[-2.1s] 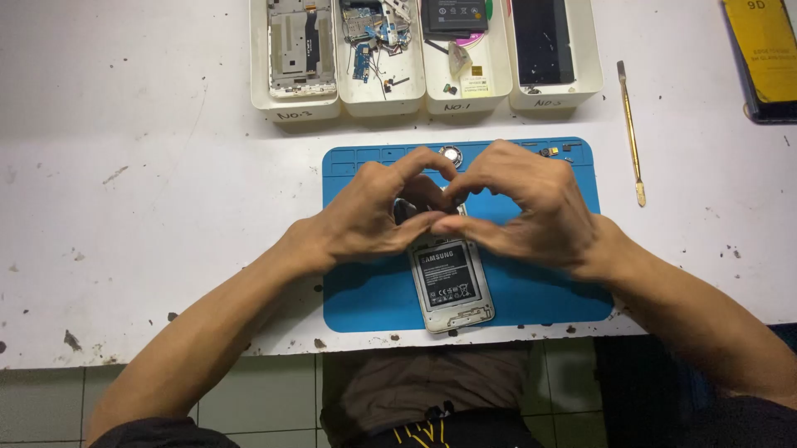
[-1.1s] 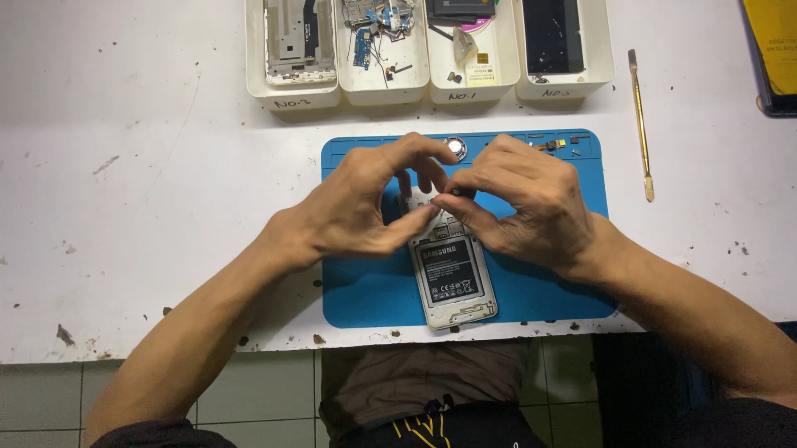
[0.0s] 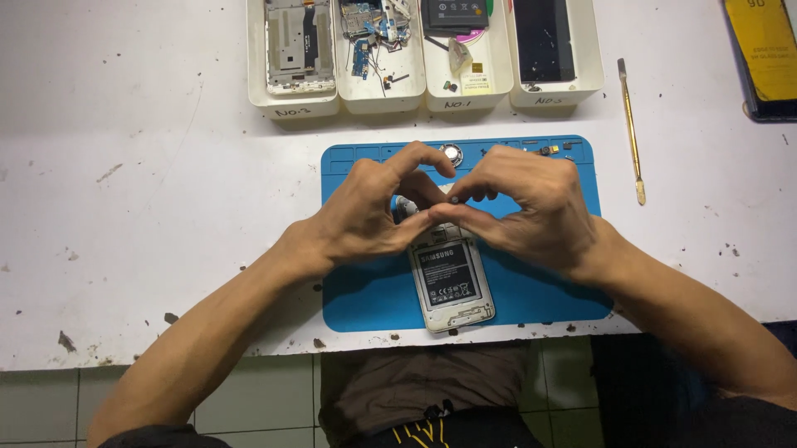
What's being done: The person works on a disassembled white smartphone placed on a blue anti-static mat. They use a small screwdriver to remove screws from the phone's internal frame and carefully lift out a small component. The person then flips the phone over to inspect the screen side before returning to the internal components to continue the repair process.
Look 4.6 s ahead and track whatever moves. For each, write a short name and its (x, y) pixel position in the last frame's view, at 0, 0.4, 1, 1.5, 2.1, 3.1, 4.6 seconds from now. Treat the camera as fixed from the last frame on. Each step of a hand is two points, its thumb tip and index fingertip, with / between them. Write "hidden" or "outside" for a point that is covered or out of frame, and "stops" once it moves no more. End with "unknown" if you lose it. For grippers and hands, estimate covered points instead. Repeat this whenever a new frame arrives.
small black screwdriver: (453, 199) (454, 198) hidden hidden (446, 198) hidden (546, 156)
left hand: (449, 220)/(449, 178) (444, 219)/(450, 176) (439, 217)/(452, 173) (423, 232)/(431, 208) (423, 232)/(431, 207) (422, 223)/(429, 208) (401, 237)/(451, 219)
right hand: (434, 216)/(451, 198) (441, 212)/(445, 194) (446, 209)/(439, 195) (438, 210)/(452, 200) (432, 205)/(452, 200) (442, 204)/(425, 189) (550, 121)/(550, 127)

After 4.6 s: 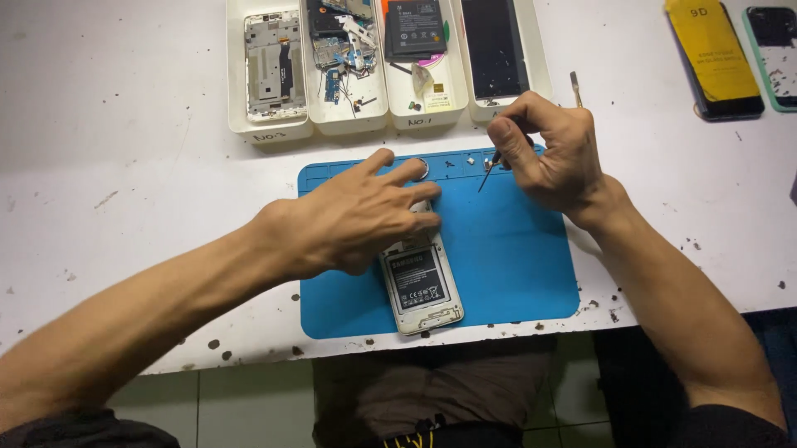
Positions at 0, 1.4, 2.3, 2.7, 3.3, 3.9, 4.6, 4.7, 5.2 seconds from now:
white Samsung smartphone: (413, 264) (410, 275) (418, 244) (422, 233) (428, 240) (421, 228) (406, 226) (401, 214) (396, 204)
left hand: (373, 245)/(419, 226) (375, 284)/(390, 247) (379, 245)/(389, 236) (374, 242)/(395, 226) (377, 253)/(396, 243) (367, 244)/(382, 229) (362, 225)/(377, 151) (360, 223)/(361, 140) (361, 222)/(361, 150)
right hand: (492, 129)/(497, 135) (477, 130)/(482, 135) (447, 238)/(447, 234) (448, 239)/(434, 231) (460, 251)/(437, 236) (484, 223)/(455, 217) (473, 211)/(442, 210) (470, 206)/(446, 185) (461, 193)/(441, 183)

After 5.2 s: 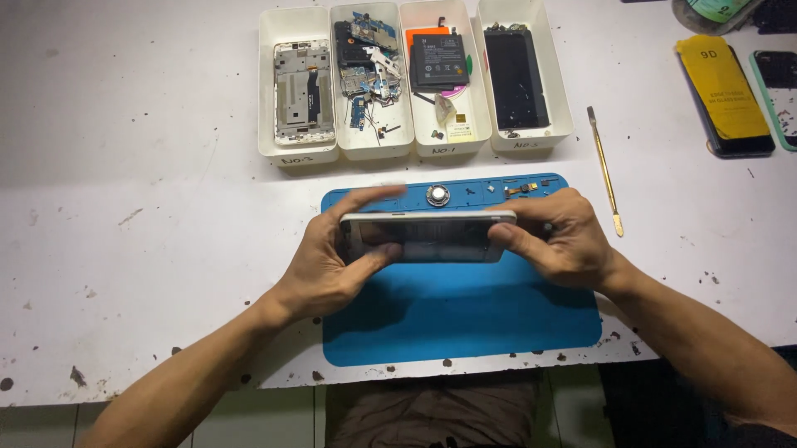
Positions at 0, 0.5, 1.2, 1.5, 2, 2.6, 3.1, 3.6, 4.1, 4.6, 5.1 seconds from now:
white Samsung smartphone: (428, 235) (436, 254) (443, 272) (443, 275) (439, 273) (442, 274) (441, 286) (439, 284) (441, 283) (442, 285) (444, 277)
left hand: (393, 251)/(397, 183) (408, 261)/(424, 237) (415, 282)/(436, 269) (414, 289)/(439, 275) (411, 292)/(431, 287) (413, 301)/(417, 294) (414, 303)/(414, 296) (412, 309)/(412, 293) (399, 309)/(412, 285) (395, 319)/(402, 243) (403, 318)/(402, 242)
right hand: (492, 226)/(471, 216) (479, 268)/(460, 243) (475, 292)/(458, 257) (479, 289)/(460, 265) (492, 289)/(461, 272) (470, 287)/(450, 274) (482, 284)/(446, 292) (484, 319)/(452, 291) (495, 320)/(454, 290) (488, 326)/(473, 258) (493, 308)/(470, 238)

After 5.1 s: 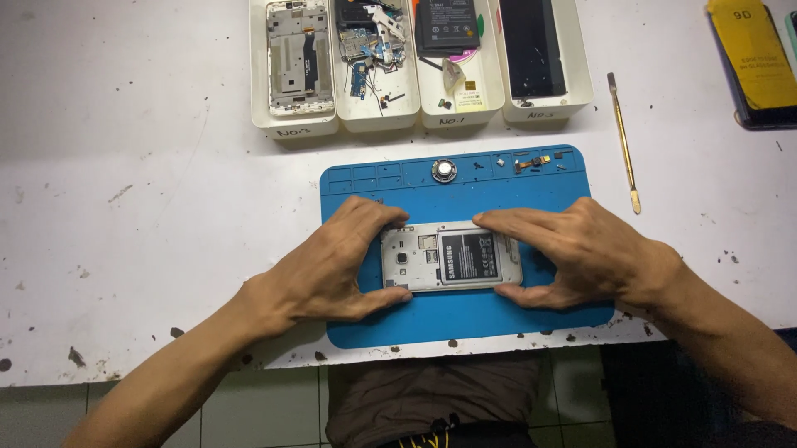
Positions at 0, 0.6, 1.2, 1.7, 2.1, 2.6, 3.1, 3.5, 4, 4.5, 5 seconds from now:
left hand: (408, 299)/(407, 219) (396, 270)/(404, 243) unknown
right hand: (501, 288)/(479, 216) (513, 259)/(503, 193) (463, 258)/(449, 222) (456, 280)/(444, 224) (470, 230)/(458, 211) (477, 231)/(472, 219) (479, 232)/(473, 212) (489, 221)/(475, 205) (501, 284)/(476, 215) (507, 254)/(479, 220) (488, 272)/(481, 253)

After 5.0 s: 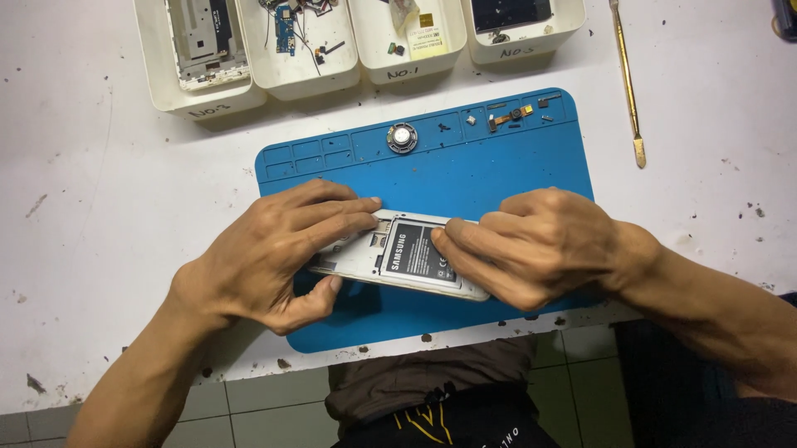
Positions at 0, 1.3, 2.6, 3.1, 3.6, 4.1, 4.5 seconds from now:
white Samsung smartphone: (401, 253) (401, 265) (406, 264) (409, 259) (408, 256) (417, 229) (422, 227)
left hand: (336, 280)/(375, 220) (370, 231)/(393, 212) (370, 265)/(392, 255) (369, 266)/(396, 252) (377, 255)/(402, 243) (352, 236)/(384, 221) (350, 235)/(381, 222)
right hand: (451, 260)/(442, 239) (449, 292)/(423, 269) (423, 246)/(403, 251) (432, 241)/(404, 239) (422, 237)/(410, 247) (443, 192)/(427, 210) (459, 205)/(440, 207)

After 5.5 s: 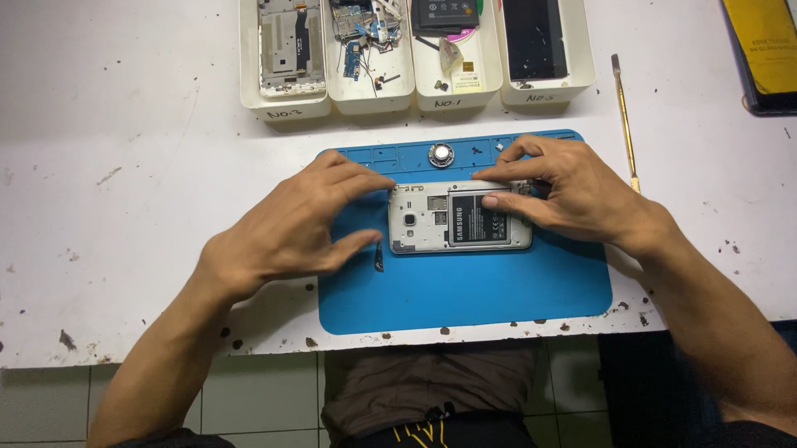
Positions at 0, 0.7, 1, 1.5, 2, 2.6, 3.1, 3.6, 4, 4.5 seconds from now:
small black screwdriver: hidden (529, 159) (514, 166) (491, 177) (468, 188) (458, 185) (467, 172) (472, 159) (481, 156) (494, 163)
small metal blade: (379, 256) (373, 233) stops
left hand: (375, 240)/(392, 179) (372, 241)/(366, 218) (371, 220)/(362, 205) (384, 224)/(372, 223) (380, 229)/(366, 230) (386, 234)/(368, 235) (380, 229)/(371, 222) (368, 218)/(354, 213) (361, 210)/(347, 212) (362, 217)/(342, 218)
right hand: (489, 204)/(476, 176) (515, 181)/(486, 138) (492, 210)/(471, 178) (475, 220)/(462, 212) (475, 193)/(461, 185) (470, 185)/(457, 182) (476, 185)/(461, 171) (483, 177)/(468, 162) (490, 163)/(474, 159) (499, 161)/(491, 147)

